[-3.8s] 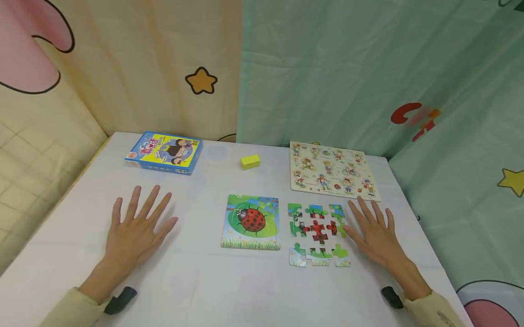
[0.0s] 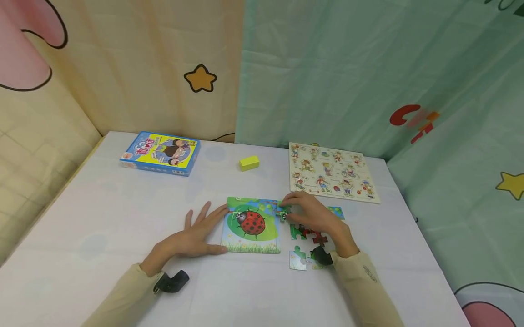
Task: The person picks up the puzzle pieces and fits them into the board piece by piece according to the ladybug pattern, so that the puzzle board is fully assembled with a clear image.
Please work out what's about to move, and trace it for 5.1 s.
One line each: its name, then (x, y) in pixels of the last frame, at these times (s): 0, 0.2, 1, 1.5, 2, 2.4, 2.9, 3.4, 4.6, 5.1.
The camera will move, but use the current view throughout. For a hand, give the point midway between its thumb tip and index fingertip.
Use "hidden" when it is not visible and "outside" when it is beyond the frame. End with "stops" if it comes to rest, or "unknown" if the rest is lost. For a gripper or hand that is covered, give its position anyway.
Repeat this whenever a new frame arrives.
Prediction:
green corner puzzle piece with ladybug eye: (283, 211) (275, 211) (244, 210) (236, 207) stops
right hand: (281, 214) (274, 214) (245, 213) (236, 212) (236, 213) (236, 213) (236, 212) (238, 212) (294, 211) (308, 214)

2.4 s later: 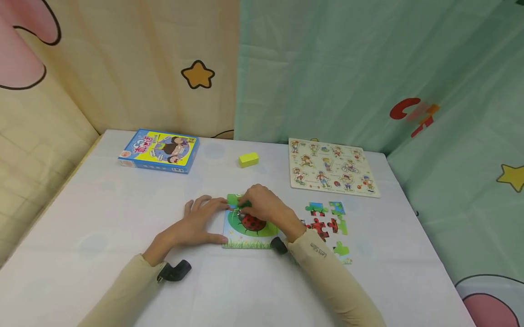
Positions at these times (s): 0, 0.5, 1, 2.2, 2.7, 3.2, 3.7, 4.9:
blue, green and red edge puzzle piece: (316, 208) (316, 208) (316, 208) (316, 208) (316, 208) (316, 208) (316, 209) (299, 206)
right hand: (236, 210) (237, 209) (238, 209) (295, 208) (309, 210) (314, 212) (316, 212) (299, 212)

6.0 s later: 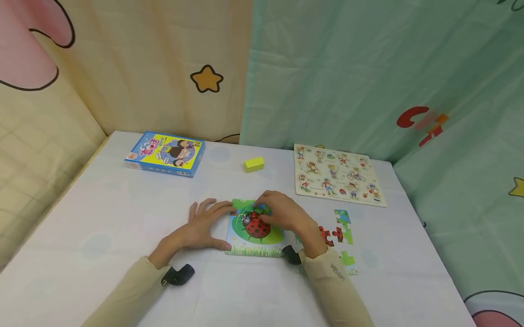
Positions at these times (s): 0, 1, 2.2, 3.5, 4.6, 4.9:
right hand: (255, 215) (254, 216) (255, 214) (308, 212) (340, 218) (343, 221)

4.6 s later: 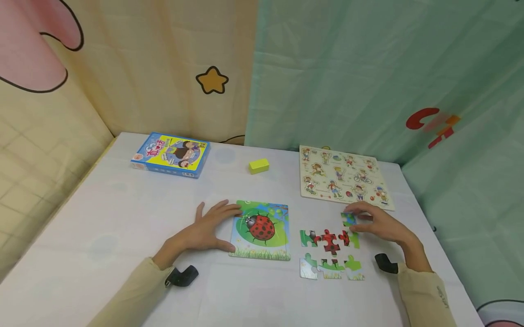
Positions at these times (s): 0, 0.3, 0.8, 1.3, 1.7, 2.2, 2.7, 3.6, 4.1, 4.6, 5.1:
blue and green corner puzzle piece: (349, 219) (349, 219) (349, 220) (348, 219) (347, 217) (335, 218) (321, 219) (285, 221) (278, 217) stops
right hand: (347, 221) (349, 224) (351, 225) (350, 224) (349, 221) (336, 222) (323, 223) (289, 223) (280, 221) stops

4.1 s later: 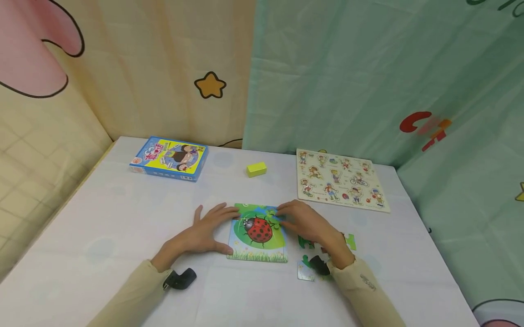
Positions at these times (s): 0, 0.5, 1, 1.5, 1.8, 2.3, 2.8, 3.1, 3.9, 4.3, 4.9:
green edge puzzle piece with ladybug face: (305, 242) (305, 242) (305, 242) (305, 242) (305, 242) (305, 242) (306, 239) (307, 240) (291, 235) (271, 232) (250, 230)
right hand: (277, 222) (275, 223) (275, 223) (282, 222) (292, 230) (302, 243) (305, 243) (305, 243) (289, 241) (270, 238) (248, 237)

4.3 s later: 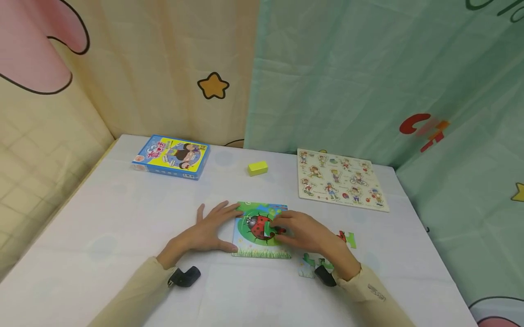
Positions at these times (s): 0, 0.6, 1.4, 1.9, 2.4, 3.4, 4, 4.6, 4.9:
green edge puzzle piece with ladybug face: (273, 230) (253, 228) (245, 226) stops
right hand: (271, 236) (250, 235) (248, 236) (247, 237) (246, 234) (248, 233) (250, 233) (290, 239) (309, 242)

